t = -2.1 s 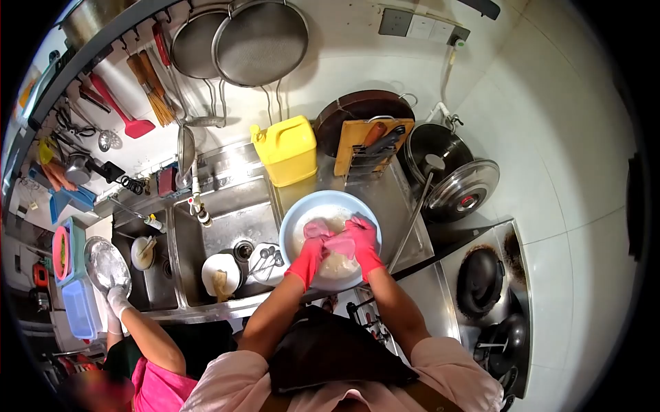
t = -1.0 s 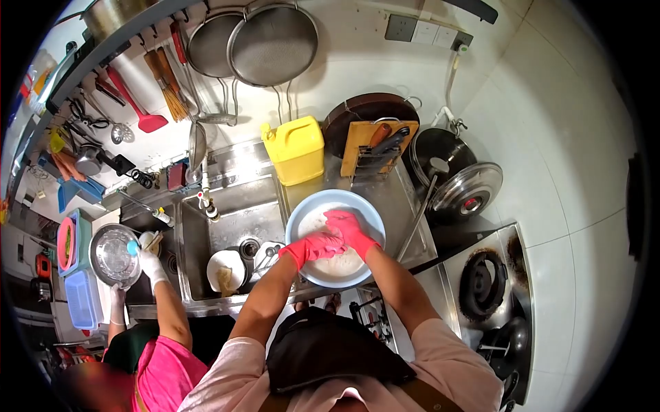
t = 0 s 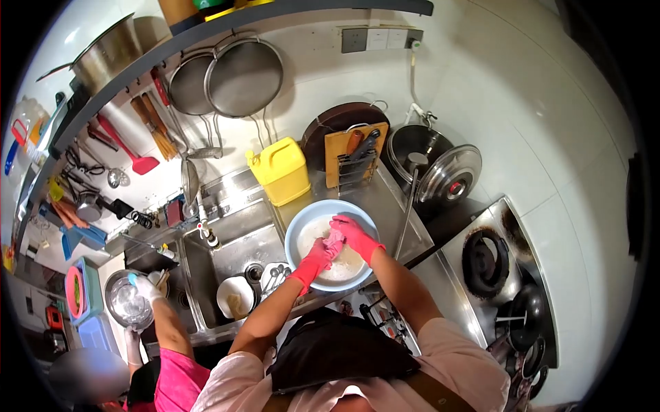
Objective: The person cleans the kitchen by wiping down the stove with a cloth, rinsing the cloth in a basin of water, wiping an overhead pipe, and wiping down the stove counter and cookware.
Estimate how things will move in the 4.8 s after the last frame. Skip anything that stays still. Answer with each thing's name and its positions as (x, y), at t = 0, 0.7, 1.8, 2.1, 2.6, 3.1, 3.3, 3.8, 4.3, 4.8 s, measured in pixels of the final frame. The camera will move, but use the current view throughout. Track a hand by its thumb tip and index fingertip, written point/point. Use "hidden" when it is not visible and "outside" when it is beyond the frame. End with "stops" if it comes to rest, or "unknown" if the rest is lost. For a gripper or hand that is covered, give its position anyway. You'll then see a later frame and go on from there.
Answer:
pink cleaning cloth: (333, 242) (320, 219) (332, 230) (334, 238) (333, 233) (330, 243) (334, 236) (344, 250) (357, 229) (356, 258)
left hand: (327, 233)/(332, 240) (315, 217)/(324, 213) (320, 219)/(312, 207) (335, 240)/(320, 222) (320, 220)/(336, 216) (339, 233)/(348, 222) (349, 238)/(345, 218) (345, 217)/(375, 210) (355, 231)/(364, 236) (386, 287)/(376, 291)
right hand: (332, 221)/(330, 221) (341, 240)/(342, 225) (353, 225)/(358, 234) (352, 227)/(339, 228) (323, 253)/(323, 239) (330, 230)/(334, 222) (327, 240)/(331, 227) (375, 233)/(350, 226) (360, 227)/(347, 224) (351, 247)/(338, 251)

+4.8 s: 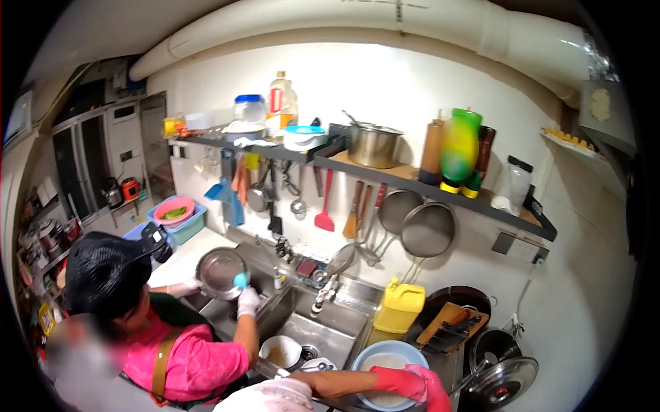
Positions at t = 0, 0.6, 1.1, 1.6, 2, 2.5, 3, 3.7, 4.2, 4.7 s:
pink cleaning cloth: (419, 377) (438, 379) (431, 371) (422, 370) (428, 370) (429, 404) (465, 395) (435, 399) (442, 396) (506, 330)
left hand: (422, 404)/(413, 405) (445, 372)/(451, 357) (429, 350)/(446, 359) (417, 349)/(442, 359) (425, 367)/(435, 374) (437, 376)/(446, 379) (430, 384)/(437, 390) (452, 391)/(449, 396) (435, 403)/(437, 409) (394, 372)/(397, 375)
right hand: (421, 369)/(409, 369) (444, 377)/(434, 366) (437, 362)/(422, 358) (420, 374)/(426, 360) (422, 378)/(432, 363) (440, 388)/(436, 373) (469, 387)/(465, 380) (433, 402)/(435, 392) (455, 408)/(450, 400) (516, 345)/(513, 331)

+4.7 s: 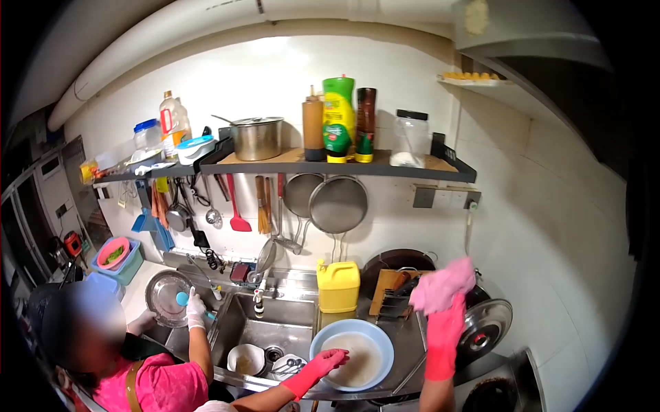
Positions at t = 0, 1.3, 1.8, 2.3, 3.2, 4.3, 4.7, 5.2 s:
pink cleaning cloth: (442, 285) outside (191, 26) (217, 12) outside (482, 178) (284, 25) (246, 29)
left hand: (342, 352)/(348, 354) (315, 304)/(323, 313) (307, 298)/(316, 307) (308, 298)/(318, 306) (326, 319)/(337, 325) (327, 371)/(333, 374) (302, 307)/(311, 311) (305, 290)/(313, 294)
right hand: (459, 297)/(451, 284) outside (185, 11)/(186, 18) outside outside (490, 203)/(481, 169) (293, 27)/(281, 16) (245, 28)/(249, 24)

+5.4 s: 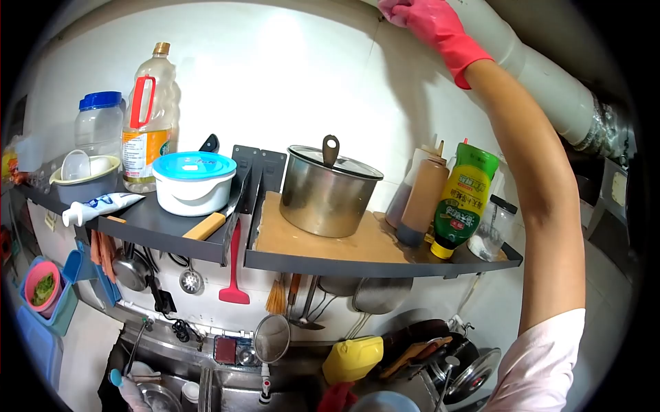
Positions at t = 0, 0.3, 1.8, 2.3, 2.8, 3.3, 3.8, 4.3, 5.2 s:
pink cleaning cloth: (394, 10) (387, 15) hidden (381, 14) (390, 10) (400, 5) (415, 12) (297, 1) outside
left hand: (346, 379)/(351, 379) (345, 377)/(350, 377) (242, 357)/(242, 353) (272, 355)/(276, 348) unknown
right hand: (400, 18)/(398, 13) (377, 16)/(383, 14) outside (400, 15)/(401, 11) unknown

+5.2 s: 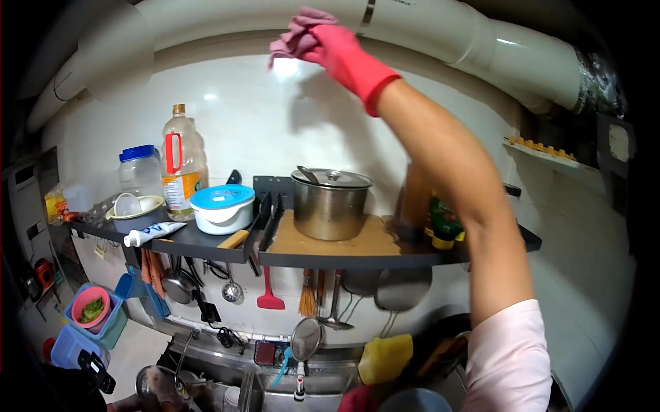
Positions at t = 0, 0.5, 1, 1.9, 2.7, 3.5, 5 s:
pink cleaning cloth: (299, 36) (532, 273) outside hidden hidden outside outside
left hand: (364, 384)/(372, 384) (410, 411)/(415, 411) outside outside outside outside outside
right hand: (306, 22)/(302, 12) (549, 263)/(539, 252) outside unknown

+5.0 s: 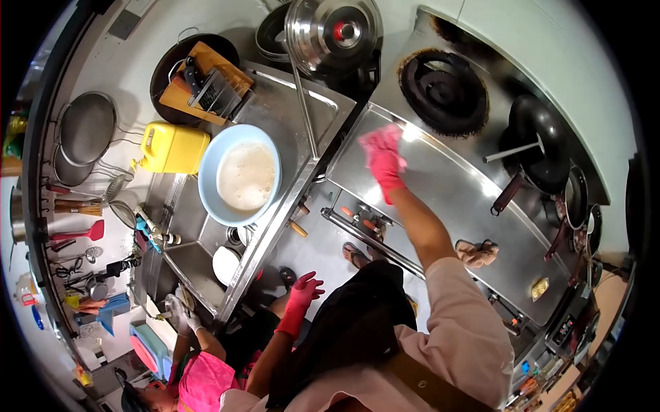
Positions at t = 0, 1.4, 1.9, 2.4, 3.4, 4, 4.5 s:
pink cleaning cloth: (382, 145) (398, 202) (370, 167) (458, 183) (543, 255) (538, 263) (466, 245)
brownish crumpled rag: (476, 252) (476, 252) (476, 252) (476, 252) (476, 252) (492, 259) (396, 248)
left hand: (314, 280)/(314, 272) (315, 281)/(315, 272) (319, 280)/(319, 271) (316, 279)/(316, 270) (354, 301)/(355, 304) (500, 274)/(514, 261) (395, 258)/(397, 248)
right hand: (369, 155)/(367, 141) (400, 205)/(395, 200) (370, 175)/(371, 162) (458, 171)/(456, 171) (534, 250)/(543, 246) (532, 260)/(541, 254) (460, 258)/(463, 246)

